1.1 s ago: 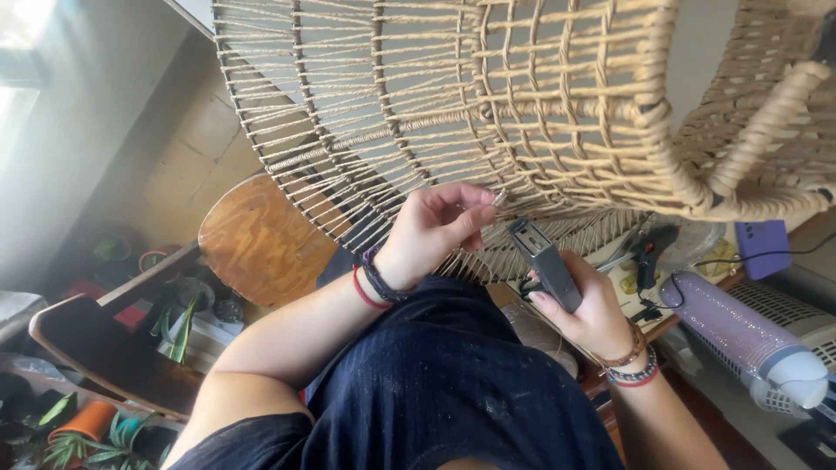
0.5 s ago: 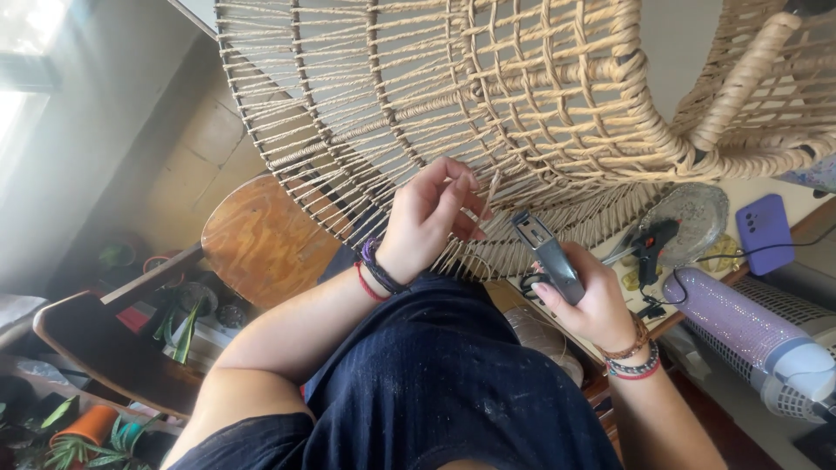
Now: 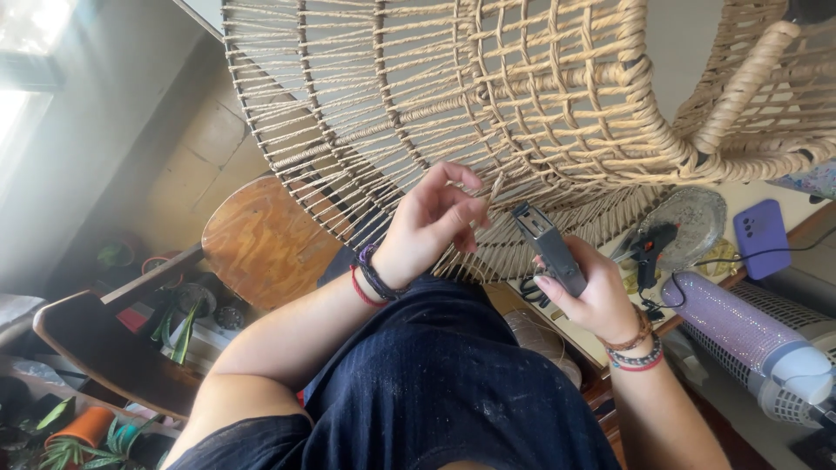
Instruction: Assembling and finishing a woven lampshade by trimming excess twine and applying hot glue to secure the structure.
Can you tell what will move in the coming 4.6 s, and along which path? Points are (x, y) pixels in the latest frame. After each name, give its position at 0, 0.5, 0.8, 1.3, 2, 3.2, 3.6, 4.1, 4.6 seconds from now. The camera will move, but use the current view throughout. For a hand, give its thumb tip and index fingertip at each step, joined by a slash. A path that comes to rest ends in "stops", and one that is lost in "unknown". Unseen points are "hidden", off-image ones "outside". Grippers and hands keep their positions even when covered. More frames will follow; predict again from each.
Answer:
dark gray metal stapler: (549, 248) (532, 227) (535, 227) (535, 230) (532, 246) (547, 266) stops
strand of tan twine: (490, 196) (483, 194) (481, 190) (478, 189) (490, 190) (488, 190) (484, 204) (476, 210) (478, 211)
left hand: (476, 206)/(477, 187) (477, 205)/(474, 202) (473, 200)/(476, 191) (471, 201)/(477, 189) (486, 212)/(491, 189) (489, 188)/(495, 180) (493, 174)/(500, 178) (489, 176)/(500, 185) (489, 178)/(495, 198)
right hand: (536, 272)/(543, 247) (523, 250)/(534, 215) (523, 249)/(531, 223) (524, 245)/(537, 222) (522, 269)/(537, 235) (534, 290)/(548, 261) stops

